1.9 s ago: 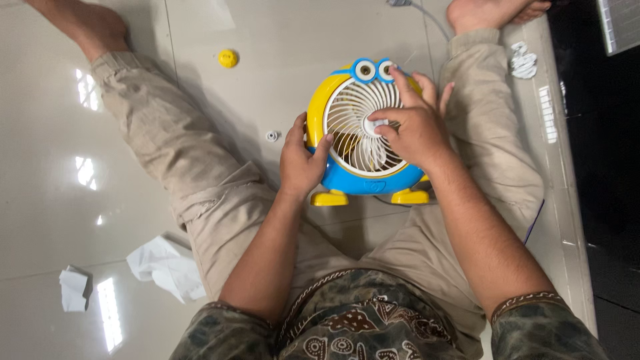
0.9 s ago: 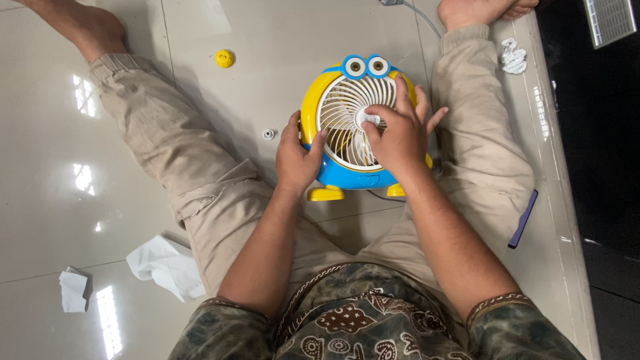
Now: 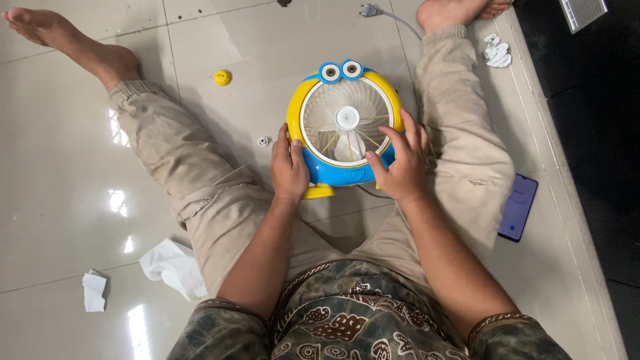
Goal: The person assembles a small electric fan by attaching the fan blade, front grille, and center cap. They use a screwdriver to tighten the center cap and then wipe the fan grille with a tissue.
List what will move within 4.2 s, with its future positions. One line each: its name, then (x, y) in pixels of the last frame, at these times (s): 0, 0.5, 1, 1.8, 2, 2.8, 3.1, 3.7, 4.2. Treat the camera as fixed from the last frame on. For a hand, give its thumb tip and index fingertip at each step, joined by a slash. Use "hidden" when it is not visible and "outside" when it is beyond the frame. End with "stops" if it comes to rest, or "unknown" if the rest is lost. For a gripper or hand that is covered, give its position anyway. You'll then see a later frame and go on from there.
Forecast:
left hand: (294, 140)/(285, 123) (299, 140)/(285, 123) (306, 141)/(285, 122) stops
right hand: (369, 153)/(382, 131) (367, 154)/(380, 130) (365, 155)/(379, 126) (363, 154)/(383, 122) (368, 152)/(381, 147) (365, 153)/(383, 126) (363, 155)/(385, 120) (368, 153)/(382, 143) (369, 155)/(380, 140)

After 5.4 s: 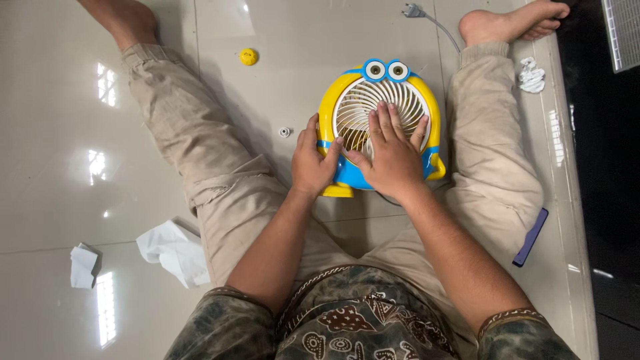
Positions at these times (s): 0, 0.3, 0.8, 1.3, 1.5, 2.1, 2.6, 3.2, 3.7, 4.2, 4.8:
small white plastic cap: (285, 131) (286, 130) (288, 129) (376, 168) (387, 176) (389, 179) (384, 176) (379, 180) (384, 176) stops
left hand: (340, 140)/(315, 112) (296, 126)/(286, 108) (294, 132)/(290, 119) (378, 179)/(376, 150) (392, 187)/(390, 158) (389, 192)/(388, 170) (385, 187)/(388, 165) (379, 179)/(379, 173) (387, 186)/(383, 171) (387, 189)/(379, 165) (397, 197)/(384, 165)
right hand: (349, 155)/(374, 113) (408, 141)/(436, 100) (447, 138)/(457, 122) (395, 180)/(395, 162) (388, 180)/(391, 166) (398, 178)/(388, 169) (392, 180)/(385, 170) (388, 179)/(382, 174) (392, 179)/(388, 172) (392, 182)/(385, 175) (395, 182)/(387, 178)

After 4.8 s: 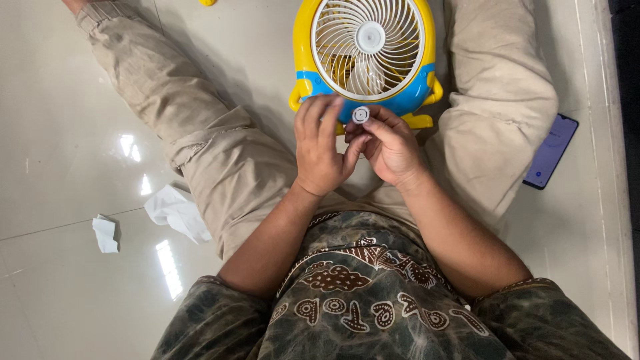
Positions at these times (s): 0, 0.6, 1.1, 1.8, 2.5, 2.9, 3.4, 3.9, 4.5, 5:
yellow and blue minion fan: (365, 50) (365, 50) (356, 61) (356, 52) (355, 45) (355, 44) (351, 52) (353, 56) (355, 48) (354, 47)
round white fan grille: (369, 39) (369, 39) (369, 39) (369, 39) (369, 39) (369, 39) (369, 39) (369, 39) (356, 42) (354, 34)
small white plastic cap: (361, 115) (366, 117) (390, 79) (358, 41) (362, 39) (359, 37) (349, 47) (354, 51) (358, 47) (358, 47)
left hand: (367, 135)/(345, 99) (315, 104)/(274, 77) (306, 115)/(306, 104) (308, 114)/(308, 108) (308, 110)/(305, 96) (306, 111)/(304, 98) (296, 110)/(292, 89) (301, 115)/(293, 93) (307, 94)/(296, 78) (308, 94)/(296, 79)
right hand: (369, 118)/(361, 114) (371, 121)/(372, 111) (396, 82)/(397, 79) (355, 54)/(368, 44) (360, 51)/(366, 42) (356, 48)/(361, 41) (345, 61)/(355, 40) (350, 67)/(363, 52) (367, 97)/(372, 78) (359, 57)/(359, 36)

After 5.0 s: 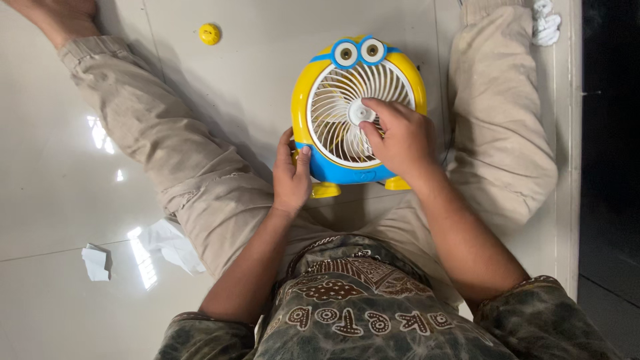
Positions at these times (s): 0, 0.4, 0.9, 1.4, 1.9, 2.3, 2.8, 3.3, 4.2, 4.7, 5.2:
small white plastic cap: (363, 113) (366, 111) (366, 111) (416, 111) (409, 127) (405, 129) (395, 120) (370, 107) (365, 109) (356, 110) (354, 109)
left hand: (306, 146)/(293, 127) (307, 146)/(295, 126) (308, 147)/(295, 125) (308, 148)/(295, 127) (306, 147)/(293, 127) (305, 147)/(294, 126) (307, 146)/(294, 126) (315, 149)/(296, 125) (310, 149)/(293, 126) (311, 147)/(285, 121) (358, 120)/(352, 95)
right hand: (363, 124)/(365, 104) (357, 120)/(367, 106) (361, 120)/(364, 104) (433, 112)/(410, 105) (422, 132)/(403, 118) (416, 137)/(401, 120) (404, 126)/(394, 113) (368, 114)/(373, 98) (358, 116)/(367, 102) (428, 128)/(433, 114) (445, 128)/(448, 119)

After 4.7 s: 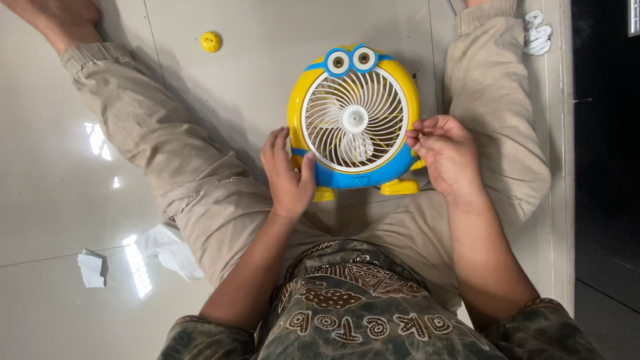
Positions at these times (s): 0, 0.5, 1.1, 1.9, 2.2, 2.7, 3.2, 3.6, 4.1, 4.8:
small white plastic cap: (355, 119) (353, 118) (351, 118) (352, 118) (345, 115) (328, 113) (342, 114) (348, 114) (357, 111) (361, 109)
tiny metal screw: (417, 135) (424, 135) (419, 139) (374, 110) (375, 110) (410, 114) (409, 123) (412, 123) (367, 107) (369, 104)
left hand: (312, 153)/(288, 128) (358, 128)/(352, 104) (355, 130)/(351, 111) (357, 131)/(353, 111) (353, 128)/(347, 109) (336, 118)/(315, 115) (358, 119)/(336, 110) (349, 125)/(348, 109) (359, 123)/(354, 105) (362, 122)/(356, 105)
right hand: (424, 137)/(428, 124) (439, 137)/(442, 128) (428, 136)/(426, 129) (377, 112)/(375, 107) (380, 112)/(380, 107) (417, 115)/(418, 110) (417, 123)/(417, 118) (419, 124)/(419, 119) (375, 111)/(374, 106) (373, 108)/(372, 98)

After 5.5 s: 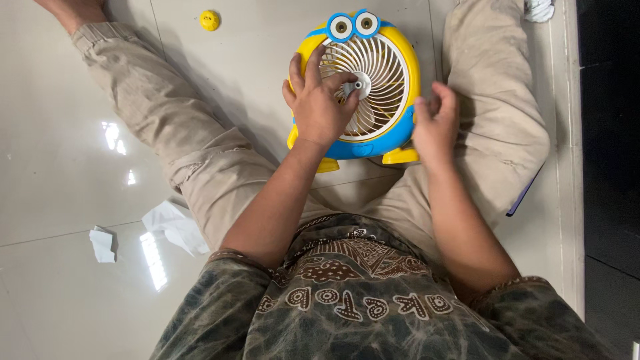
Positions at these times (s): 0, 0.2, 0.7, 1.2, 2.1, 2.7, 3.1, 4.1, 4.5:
blue-handled screwdriver: (417, 66) (417, 66) (414, 86) (451, 75) (418, 127) (419, 170) (448, 109) (442, 120) (444, 92)
right hand: (415, 99)/(425, 86) (415, 106)/(411, 107) (412, 102)/(425, 99) (445, 79)/(444, 80) (420, 140)/(427, 127) (437, 171)/(427, 158) (459, 121)/(459, 103) (458, 132)/(452, 117) (453, 106)/(455, 87)

